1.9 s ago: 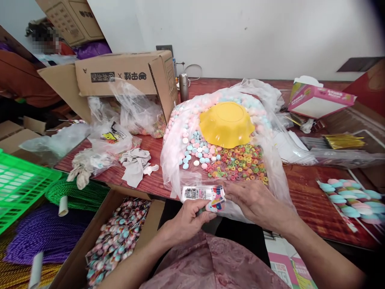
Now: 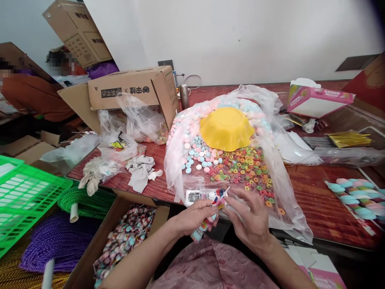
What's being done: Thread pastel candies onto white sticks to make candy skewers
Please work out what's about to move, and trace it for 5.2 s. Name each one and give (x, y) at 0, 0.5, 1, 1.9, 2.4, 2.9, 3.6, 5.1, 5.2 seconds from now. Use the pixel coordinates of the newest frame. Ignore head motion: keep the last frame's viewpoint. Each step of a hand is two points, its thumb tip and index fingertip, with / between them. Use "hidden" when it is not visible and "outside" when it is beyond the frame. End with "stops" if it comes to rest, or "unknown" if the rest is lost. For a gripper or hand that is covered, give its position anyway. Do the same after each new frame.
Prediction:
pastel candy skewer in printed wrapper: (206, 221) (227, 212) (245, 220) (239, 214) (231, 197) (220, 191) (222, 187) (247, 210) (246, 212)
gold twist tie: hidden hidden hidden hidden hidden (214, 193) (227, 178) (243, 206) (241, 206)
left hand: (222, 208)/(216, 220) (234, 225)/(228, 231) (256, 228)/(249, 233) (248, 209)/(243, 213) (238, 197)/(242, 203) (230, 186)/(231, 192) (229, 175)/(224, 185) (250, 207)/(248, 218) (248, 211)/(244, 221)
right hand: (230, 207)/(222, 203) (232, 220)/(234, 225) (258, 225)/(258, 229) (306, 182)/(298, 183) (248, 199)/(237, 196) (228, 183)/(225, 168) (237, 181)/(236, 169) (246, 209)/(249, 213) (244, 210)/(249, 215)

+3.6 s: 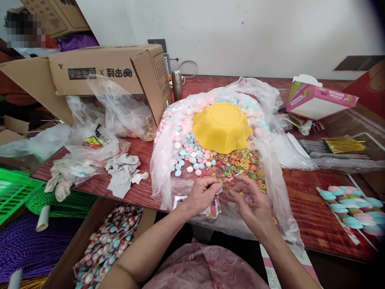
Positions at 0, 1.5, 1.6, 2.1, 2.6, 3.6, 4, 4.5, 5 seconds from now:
pastel candy skewer in printed wrapper: (214, 197) (242, 230) (240, 231) (209, 249) (208, 265) (227, 199) (217, 205) hidden hidden
gold twist tie: (220, 187) (237, 224) (235, 225) (224, 242) (227, 258) (220, 217) hidden hidden hidden
left hand: (223, 184)/(216, 195) (246, 231)/(242, 241) (243, 234)/(238, 243) (225, 261)/(225, 254) outside/(226, 276) (234, 193)/(237, 187) (227, 214)/(228, 196) (123, 246)/(126, 240) (200, 210)/(209, 206)
right hand: (231, 191)/(230, 177) (240, 230)/(242, 229) (238, 230)/(242, 231) (243, 264)/(228, 259) (236, 281)/(226, 276) (228, 211)/(233, 221) (227, 202)/(227, 212) (219, 212)/(217, 216) (221, 220)/(216, 219)

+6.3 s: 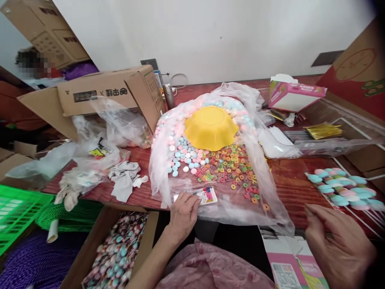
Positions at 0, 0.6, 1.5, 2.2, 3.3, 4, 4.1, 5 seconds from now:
pastel candy skewer: hidden hidden hidden hidden (258, 196) (242, 206) (240, 207) (230, 214)
clear printed candy wrapper: (202, 197) (202, 198) (205, 198) (207, 199) (204, 200) (201, 198) (201, 200) (203, 207)
left hand: (198, 200)/(201, 200) (200, 200)/(198, 206) (208, 200)/(201, 205) (208, 207)/(209, 208) (206, 201)/(207, 204) (209, 203)/(210, 205) (209, 203)/(209, 205) (217, 220)/(214, 201)
right hand: (311, 213)/(308, 208) (219, 217)/(206, 205) (226, 215)/(217, 213) (262, 211)/(250, 206) (307, 212)/(296, 207) (281, 215)/(271, 214) (281, 217)/(269, 213) (268, 217)/(259, 218)

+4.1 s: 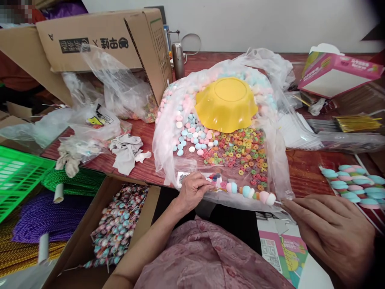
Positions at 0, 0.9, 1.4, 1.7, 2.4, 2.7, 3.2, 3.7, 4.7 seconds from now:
pastel candy skewer: (248, 192) (237, 198) (232, 200) (226, 197) (216, 193) (213, 195) (211, 197) (211, 196) (215, 214)
clear printed candy wrapper: (206, 181) (209, 189) (213, 196) (212, 195) (209, 192) (210, 194) (208, 196) (206, 195) (212, 214)
left hand: (215, 185)/(213, 187) (223, 202)/(221, 183) (229, 213)/(218, 196) (228, 218)/(215, 194) (223, 205)/(209, 190) (224, 203)/(215, 193) (227, 210)/(219, 191) (220, 207)/(208, 195) (228, 247)/(214, 223)
right hand: (293, 207)/(281, 201) (280, 206)/(270, 205) (277, 209)/(263, 208) (264, 201)/(260, 207) (246, 192)/(243, 197) (230, 196)/(226, 199) (242, 192)/(239, 197) (244, 191)/(248, 200) (244, 201)/(242, 205)

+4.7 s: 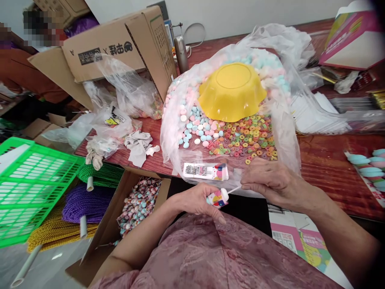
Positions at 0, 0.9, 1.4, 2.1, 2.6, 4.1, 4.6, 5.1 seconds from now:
pastel candy skewer: (217, 198) (214, 201) (215, 180) (218, 191) (215, 190) (221, 193) (202, 210) (226, 198)
clear printed candy wrapper: (214, 199) (214, 201) (215, 180) (218, 191) (215, 190) (221, 193) (201, 211) (226, 198)
left hand: (228, 227)/(217, 208) (223, 191)/(225, 192) (214, 172)/(214, 176) (221, 181)/(226, 184) (218, 183)/(223, 190) (223, 196)/(219, 203) (227, 202)/(221, 209) (226, 202)/(227, 212)
right hand: (244, 186)/(243, 190) (232, 180)/(231, 183) (221, 180)/(224, 168) (222, 184)/(223, 188) (218, 184)/(220, 182) (226, 188)/(229, 197) (231, 198)/(228, 205) (230, 195)/(234, 205)

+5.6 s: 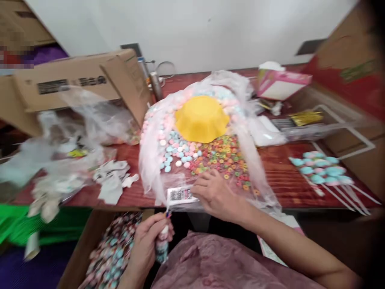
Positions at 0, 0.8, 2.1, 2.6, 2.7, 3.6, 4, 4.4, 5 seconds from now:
pastel candy skewer: (162, 242) (217, 225) (195, 202) (203, 222) (197, 226) (207, 194) (203, 187) (192, 199) hidden
clear printed candy wrapper: (162, 246) (217, 227) (195, 202) (202, 223) (196, 227) (207, 194) (203, 187) (192, 199) hidden
gold twist tie: hidden hidden (198, 202) (210, 203) (208, 208) (203, 206) (201, 206) hidden hidden
left hand: (171, 216)/(172, 220) (225, 207)/(219, 212) (198, 201)/(199, 209) (217, 214)/(212, 218) (215, 220)/(210, 222) (209, 198)/(208, 200) (206, 177)/(212, 177) (195, 203)/(200, 193) (146, 242)/(147, 236)
right hand: (199, 191)/(197, 198) (273, 181)/(270, 185) (209, 203)/(207, 190) (213, 214)/(219, 219) (216, 215)/(215, 222) (219, 195)/(217, 203) (208, 197)/(212, 209) (196, 195)/(200, 203) (203, 210)/(197, 207)

